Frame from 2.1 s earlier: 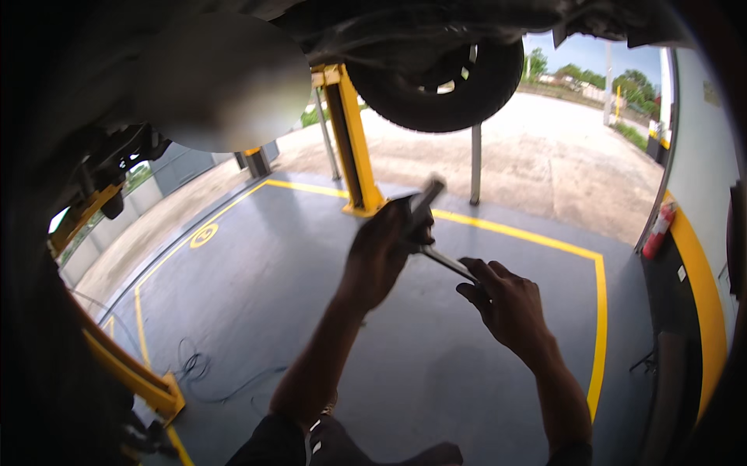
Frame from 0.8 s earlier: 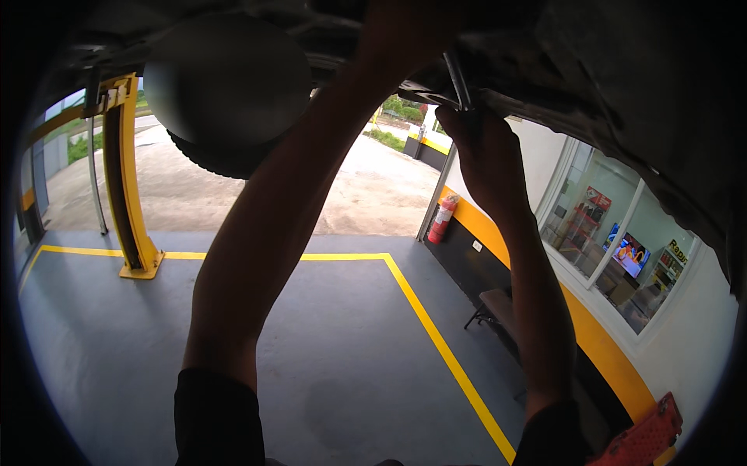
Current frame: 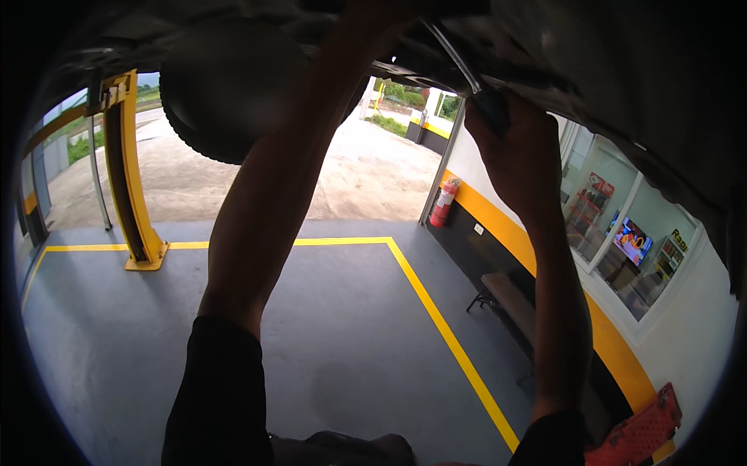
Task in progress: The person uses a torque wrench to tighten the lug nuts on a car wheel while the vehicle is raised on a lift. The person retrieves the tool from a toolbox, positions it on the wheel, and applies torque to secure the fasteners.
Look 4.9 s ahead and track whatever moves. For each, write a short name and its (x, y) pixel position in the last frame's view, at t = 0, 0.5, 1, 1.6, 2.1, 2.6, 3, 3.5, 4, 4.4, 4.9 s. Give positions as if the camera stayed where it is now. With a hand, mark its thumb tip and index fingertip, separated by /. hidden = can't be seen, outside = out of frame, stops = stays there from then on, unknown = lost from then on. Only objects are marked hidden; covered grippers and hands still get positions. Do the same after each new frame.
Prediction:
ratchet wrench with teal handle: (469, 76) (475, 81) (380, 408) outside outside hidden hidden hidden hidden hidden hidden
left hand: outside outside (352, 254)/(357, 236) outside outside unknown
right hand: (466, 112)/(478, 101) (467, 116)/(481, 101) (348, 326)/(367, 324) outside unknown

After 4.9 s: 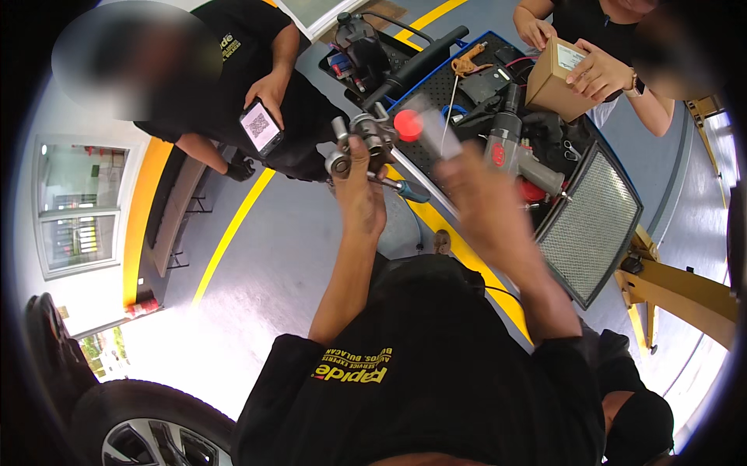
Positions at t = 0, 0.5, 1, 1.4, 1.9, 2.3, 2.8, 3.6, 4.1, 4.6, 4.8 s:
ratchet wrench with teal handle: (384, 181) (355, 185) (341, 156) (268, 130) (279, 142) (282, 140) (253, 211) (292, 386) (372, 433) (410, 435) (386, 450)
three-jaw oil filter wrench: (368, 128) (326, 147) (308, 121) (285, 95) (240, 119) (243, 121) (193, 221) (251, 398) (354, 444) (404, 439) (409, 460)
long chrome extension bar: (441, 137) (386, 240) (327, 192) (286, 156) (263, 173) (276, 165) (280, 239) (310, 425) (386, 447) (415, 444) (411, 454)
short chrome extension bar: hidden hidden hidden hidden hidden (435, 163) (410, 251) (395, 387) (441, 394) (446, 398) (432, 407)
left hand: (354, 139)/(368, 135) (316, 162)/(329, 144) (293, 140)/(314, 123) (272, 110)/(298, 105) (230, 127)/(244, 122) (233, 128)/(243, 127) (183, 232)/(202, 222) (252, 406)/(261, 391) (359, 448)/(359, 438) (405, 444)/(403, 436) (411, 464)/(410, 457)
right hand: (446, 170)/(455, 178) (382, 199)/(389, 245) (354, 164)/(356, 211) (293, 132)/(296, 170) (473, 139)/(470, 129) (389, 165)/(403, 149) (392, 279)/(387, 256) (388, 378)/(382, 369) (380, 440)/(369, 428) (412, 438)/(417, 426) (389, 453)/(391, 444)

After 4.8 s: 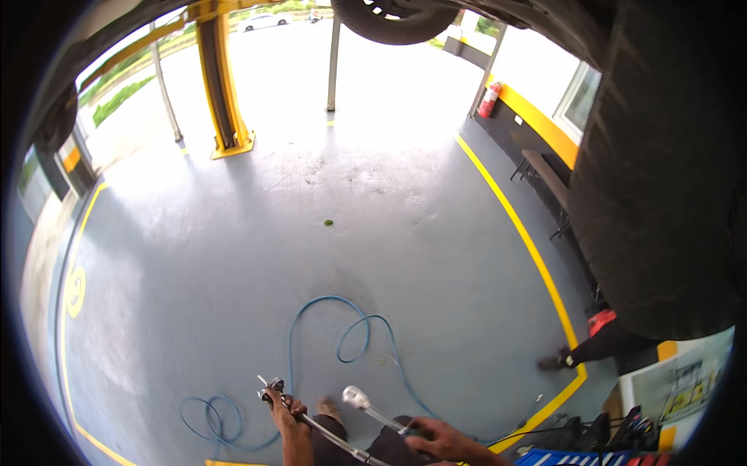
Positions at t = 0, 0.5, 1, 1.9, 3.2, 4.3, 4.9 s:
ratchet wrench with teal handle: (390, 423) (429, 243) (442, 166) (374, 149) (452, 4) outside outside
three-jaw oil filter wrench: (272, 389) (316, 170) (382, 127) (426, 89) hidden hidden hidden
long chrome extension bar: (327, 433) (322, 217) (387, 159) (416, 123) outside outside outside
short chrome extension bar: (373, 460) (341, 279) (407, 208) (390, 132) outside outside outside
left hand: (263, 390)/(278, 392) (306, 165)/(314, 170) (376, 119)/(378, 127) (419, 86)/(425, 89) unknown
right hand: (406, 440)/(403, 436) (447, 236)/(422, 237) (441, 161)/(429, 169) (370, 141)/(370, 156) (466, 4)/outside outside outside

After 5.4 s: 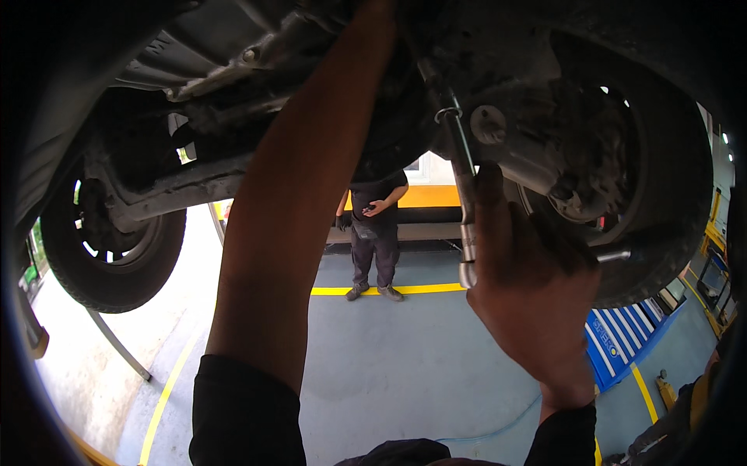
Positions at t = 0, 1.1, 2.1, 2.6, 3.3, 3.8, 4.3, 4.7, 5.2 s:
ratchet wrench with teal handle: (558, 263) (488, 272) (533, 266) (505, 267) (531, 258) (515, 260) (503, 270) (496, 271) (498, 274)
long chrome extension bar: (425, 65) (416, 81) (420, 83) (422, 90) (447, 70) (438, 68) (432, 72) (432, 79) (426, 74)
short chrome extension bar: (465, 181) (435, 189) (452, 194) (443, 192) (498, 180) (492, 182) (475, 185) (455, 180) (458, 188)
right hand: (470, 230)/(487, 169) (456, 297)/(465, 256) (478, 293)/(493, 250) (484, 272)/(480, 238) (468, 253)/(486, 248) (471, 248)/(488, 196) (456, 259)/(469, 212) (476, 294)/(485, 219) (501, 290)/(477, 229)

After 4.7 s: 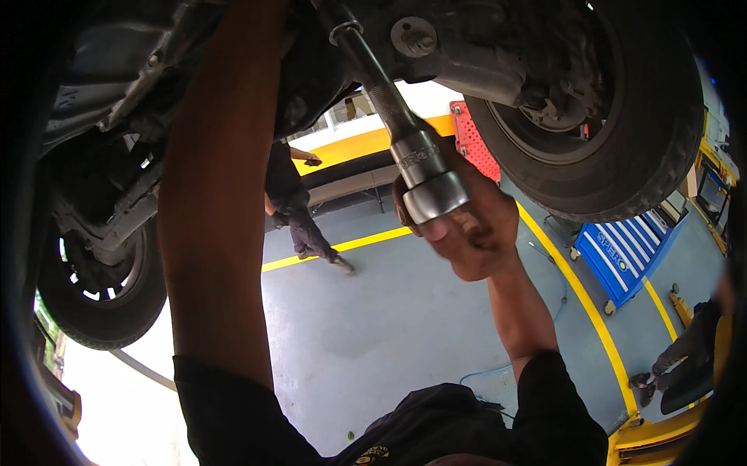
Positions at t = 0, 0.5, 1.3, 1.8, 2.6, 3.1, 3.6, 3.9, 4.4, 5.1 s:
ratchet wrench with teal handle: (439, 196) (438, 199) (395, 161) (475, 169) (450, 194) (464, 179) (501, 181) (506, 178) (435, 205) (412, 219)
long chrome extension bar: (334, 12) (323, 9) (316, 26) outside (331, 2) (318, 13) (312, 22) (310, 21) (321, 12) (301, 8)
short chrome extension bar: (389, 107) (392, 114) (371, 131) (456, 96) (412, 105) (388, 125) (371, 145) (371, 144) (399, 123) (370, 124)
right hand: (419, 229)/(411, 138) (443, 219)/(404, 151) (363, 252)/(382, 151) (400, 174)/(435, 92) (383, 164)/(400, 105) (357, 185)/(376, 114) (375, 191)/(382, 141) (365, 205)/(388, 152) (355, 197)/(381, 129) (358, 229)/(366, 187)

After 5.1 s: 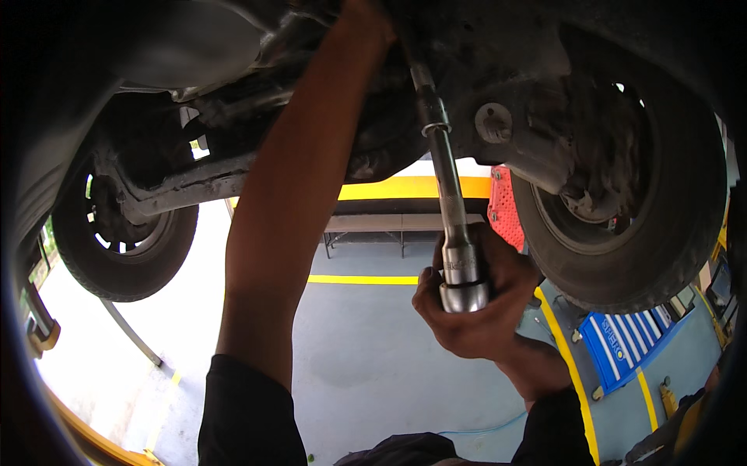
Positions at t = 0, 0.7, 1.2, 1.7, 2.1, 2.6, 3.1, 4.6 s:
ratchet wrench with teal handle: (467, 294) hidden hidden (488, 343) (473, 419) outside outside (688, 293)
three-jaw oil filter wrench: hidden hidden hidden hidden hidden (432, 402) (537, 419) (669, 232)
long chrome extension bar: (419, 72) (432, 73) (434, 77) (455, 143) (324, 324) (443, 443) (521, 446) (667, 262)
short chrome extension bar: (451, 200) (470, 175) (471, 175) (462, 255) (394, 424) outside outside (691, 278)
left hand: outside (519, 305)/(540, 285) (517, 309)/(536, 292) (386, 89)/(379, 74) (352, 153)/(350, 156) (423, 386)/(433, 397) (535, 406)/(537, 416) (672, 226)/(668, 231)
right hand: (420, 289)/(440, 259) (430, 292)/(448, 238) (427, 285)/(456, 227) (415, 313)/(465, 268) (430, 447)/(430, 427) outside outside (693, 271)/(691, 276)

